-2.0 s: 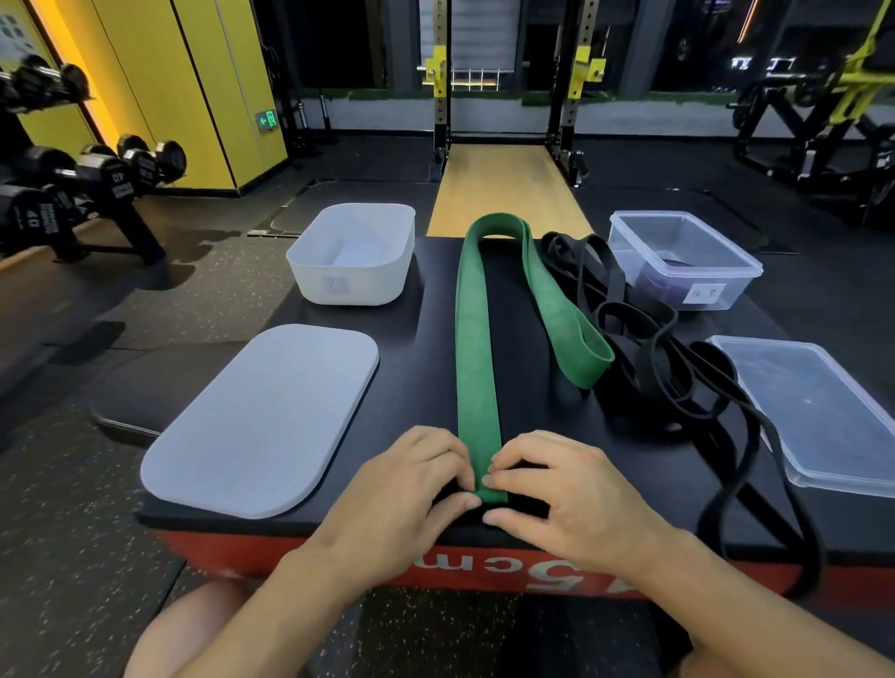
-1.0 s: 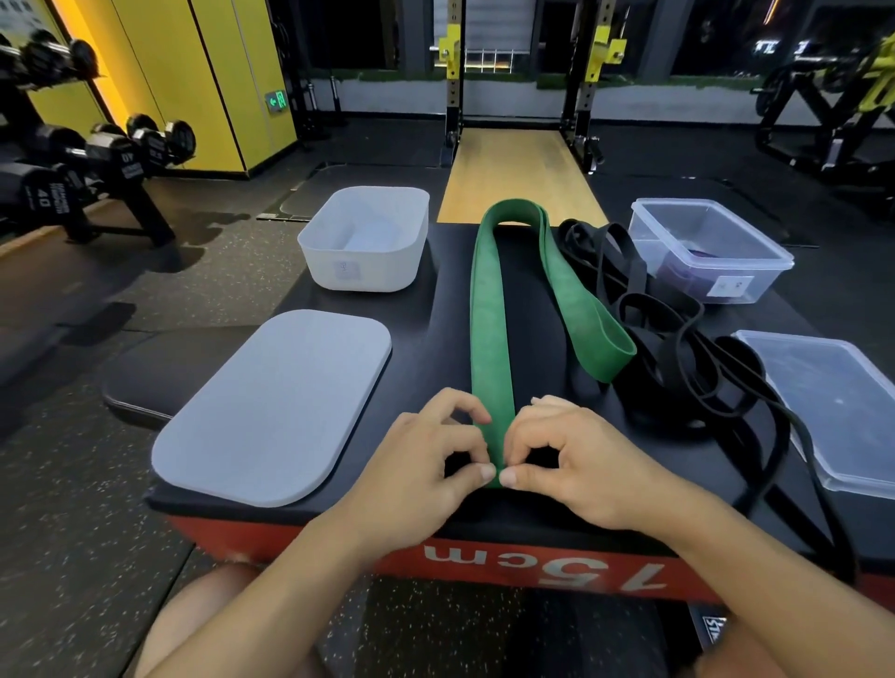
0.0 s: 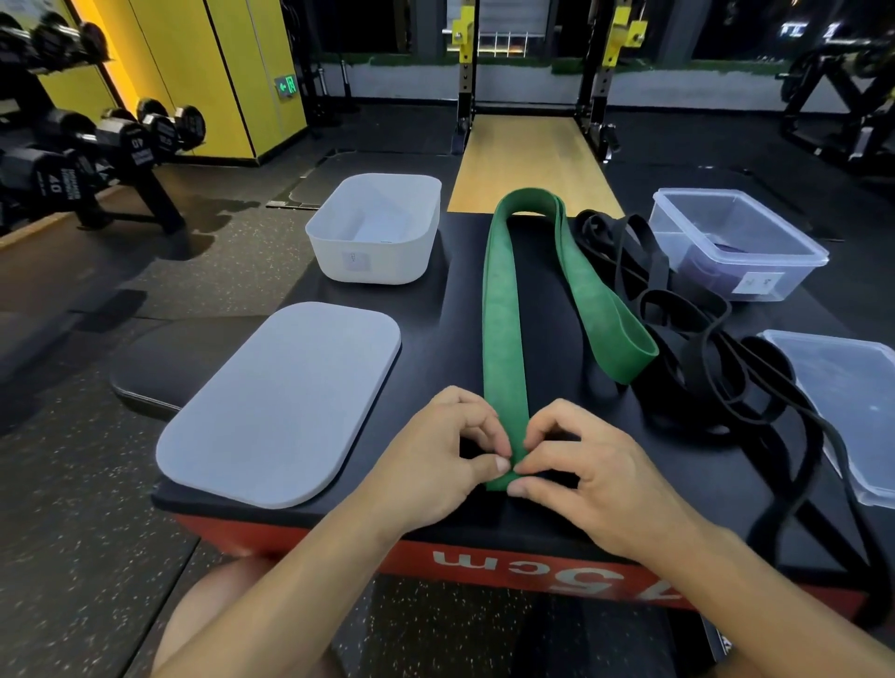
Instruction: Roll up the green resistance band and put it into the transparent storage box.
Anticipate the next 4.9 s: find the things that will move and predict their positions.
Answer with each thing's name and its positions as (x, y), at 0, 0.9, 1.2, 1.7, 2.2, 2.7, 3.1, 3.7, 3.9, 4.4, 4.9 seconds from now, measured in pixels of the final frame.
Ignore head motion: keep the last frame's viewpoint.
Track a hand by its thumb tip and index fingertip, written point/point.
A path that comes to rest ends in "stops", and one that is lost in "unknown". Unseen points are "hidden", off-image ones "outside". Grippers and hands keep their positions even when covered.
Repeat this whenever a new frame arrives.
left hand: (505, 461)/(509, 456) (509, 466)/(518, 456) (508, 458)/(515, 454) (502, 443)/(495, 450) (506, 443)/(495, 443) (504, 422)/(503, 421) (509, 445)/(505, 409) (504, 420)/(500, 397) (503, 432)/(509, 379) (502, 406)/(500, 385) (505, 391)/(500, 376)
right hand: (510, 488)/(515, 480) (516, 470)/(518, 453) (511, 476)/(511, 449) (517, 448)/(505, 437) (516, 429)/(502, 429) (517, 449)/(512, 418) (523, 428)/(510, 408) (510, 433)/(508, 399) (511, 420)/(504, 392) (515, 392)/(503, 380) (506, 412)/(505, 373)

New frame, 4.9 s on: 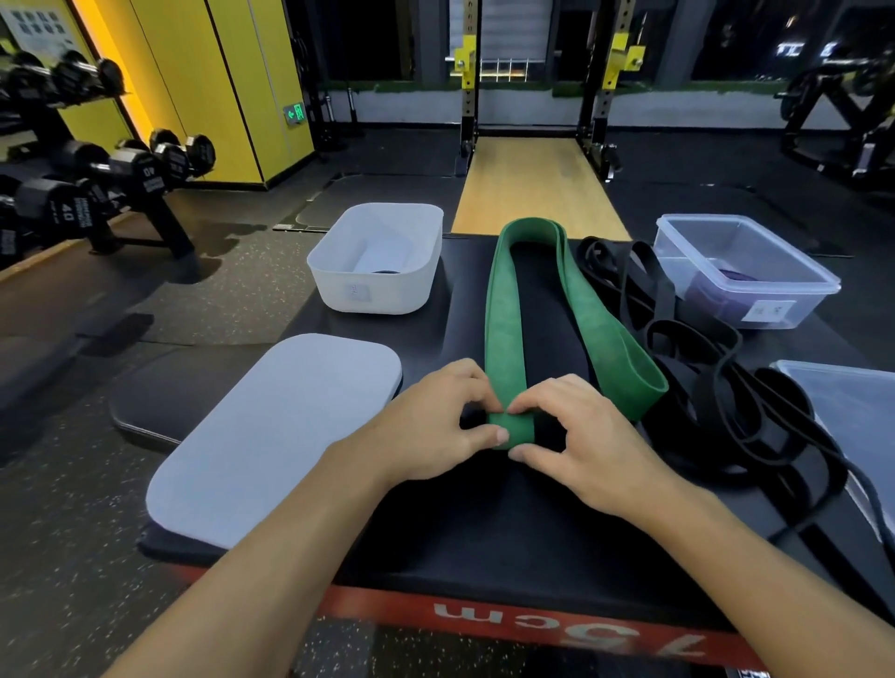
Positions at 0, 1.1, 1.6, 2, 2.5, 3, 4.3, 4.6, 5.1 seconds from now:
green resistance band: (503, 327) (506, 318) (513, 341) (517, 357) (519, 356) (516, 355) (512, 350) stops
left hand: (508, 431)/(503, 413) (506, 415)/(502, 387) (524, 481)/(516, 441) (538, 512)/(530, 476) (535, 520)/(521, 472) (532, 525)/(520, 471) (535, 496)/(531, 423) (533, 481)/(534, 420) (518, 483)/(525, 428)
right hand: (509, 452)/(508, 411) (516, 435)/(507, 385) (529, 487)/(518, 434) (540, 528)/(525, 469) (544, 493)/(525, 456) (544, 501)/(523, 452) (537, 473)/(525, 428) (536, 471)/(527, 418) (482, 441)/(551, 467)

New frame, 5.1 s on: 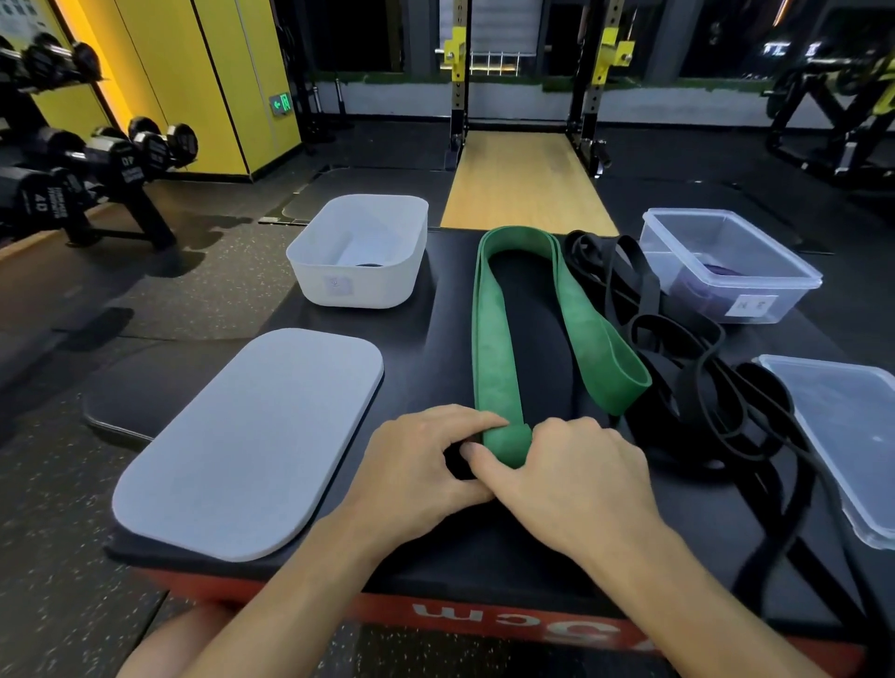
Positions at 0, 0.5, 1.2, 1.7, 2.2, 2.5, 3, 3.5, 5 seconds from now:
green resistance band: (492, 343) (492, 343) (494, 353) (499, 355) (499, 351) (501, 349) (507, 346) (508, 352) (502, 361)
left hand: (500, 480)/(508, 425) (513, 488)/(513, 430) (520, 503)/(515, 442) (526, 518)/(511, 449) (529, 494)/(515, 419) (524, 484)/(520, 419) (509, 475)/(501, 417) (508, 514)/(495, 452) (509, 515)/(496, 461)
right hand: (462, 438)/(533, 464) (479, 447)/(534, 473) (520, 512)/(515, 445) (525, 496)/(515, 445) (512, 439)/(530, 458) (514, 477)/(497, 412) (514, 471)/(481, 404) (522, 423)/(506, 411) (524, 449)/(537, 442)

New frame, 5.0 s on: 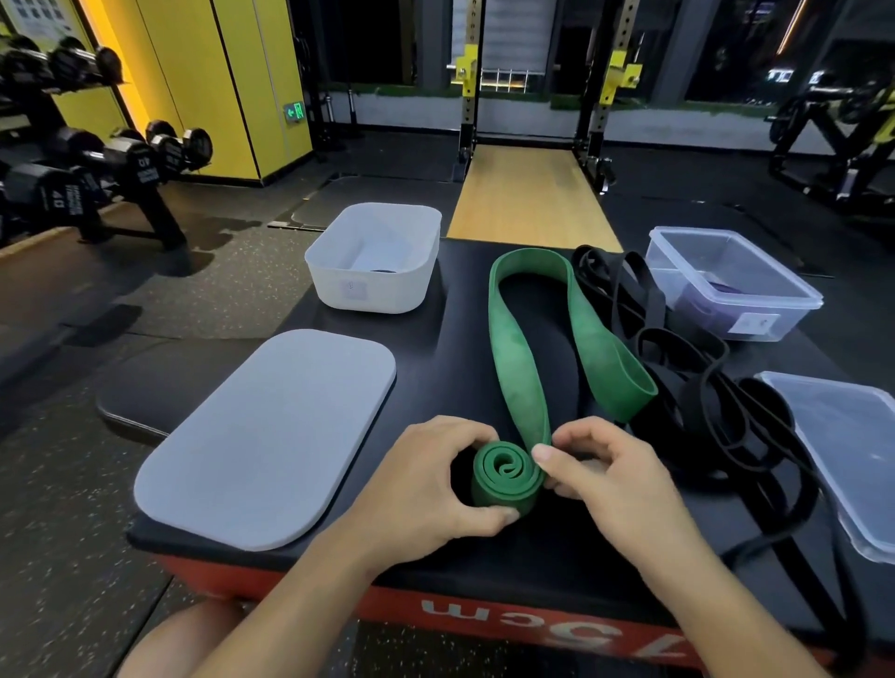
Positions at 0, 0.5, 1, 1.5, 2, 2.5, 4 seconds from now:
left hand: (518, 515)/(506, 462) (511, 513)/(516, 455) (502, 504)/(501, 429) (485, 483)/(504, 434) (519, 468)/(506, 429) (515, 470)/(506, 440) (516, 468)/(510, 447)
right hand: (533, 452)/(546, 446) (527, 466)/(523, 426) (519, 519)/(511, 427) (510, 502)/(518, 429) (496, 500)/(520, 421) (533, 396)/(540, 431) (549, 466)/(535, 454)

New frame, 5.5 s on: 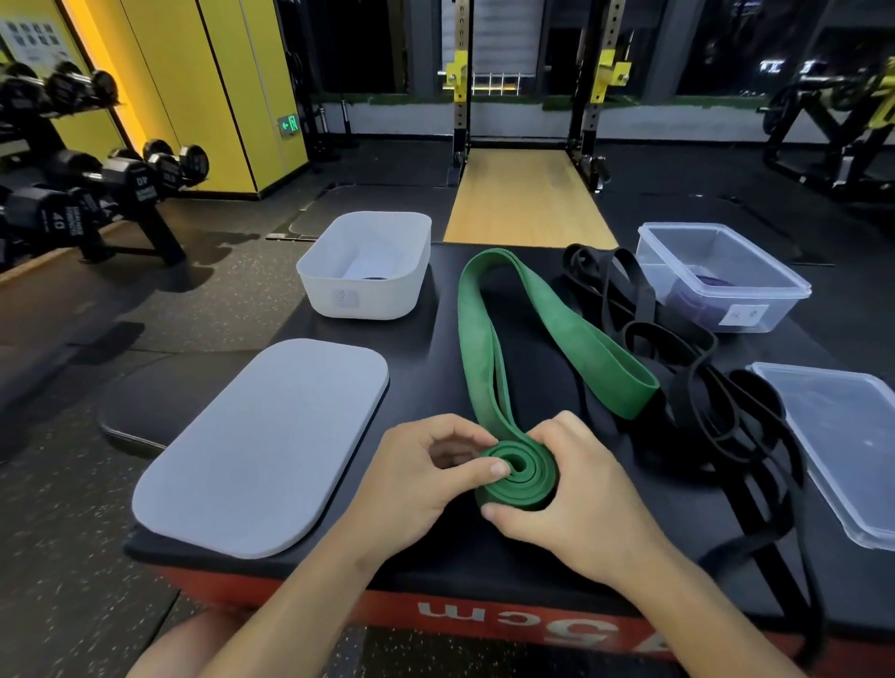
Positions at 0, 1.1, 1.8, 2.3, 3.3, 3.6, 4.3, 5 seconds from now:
left hand: (502, 467)/(496, 450) (508, 472)/(486, 452) (504, 459)/(500, 434) (501, 462)/(501, 434) (501, 469)/(497, 420) (499, 470)/(495, 423) (499, 456)/(497, 424) (483, 446)/(496, 416)
right hand: (485, 514)/(525, 474) (485, 528)/(521, 467) (506, 519)/(530, 403) (503, 523)/(537, 388) (482, 494)/(516, 396) (485, 501)/(506, 405) (467, 479)/(530, 452) (478, 513)/(529, 429)

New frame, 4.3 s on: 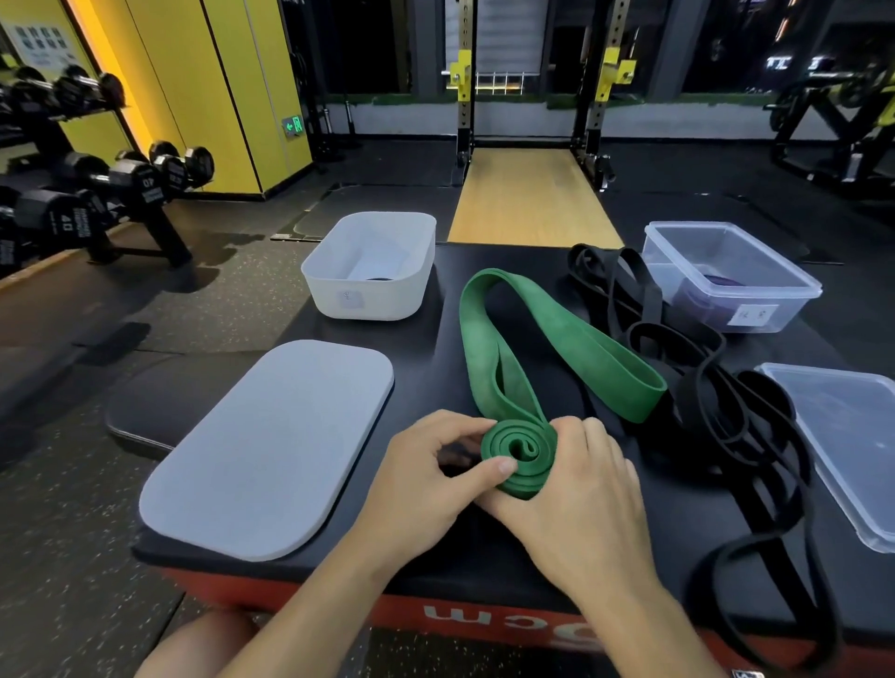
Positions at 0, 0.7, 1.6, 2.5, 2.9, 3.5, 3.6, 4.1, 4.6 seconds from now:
left hand: (505, 458)/(503, 426) (489, 448)/(502, 417) (489, 449)/(497, 429) (494, 499)/(507, 416) (521, 500)/(509, 422) stops
right hand: (473, 480)/(537, 454) (484, 516)/(535, 430) (491, 532)/(523, 428) (473, 508)/(509, 422) (576, 442)/(584, 379) (590, 353)/(614, 347) (580, 357)/(609, 343) (545, 308)/(516, 281) (499, 356)/(515, 360)

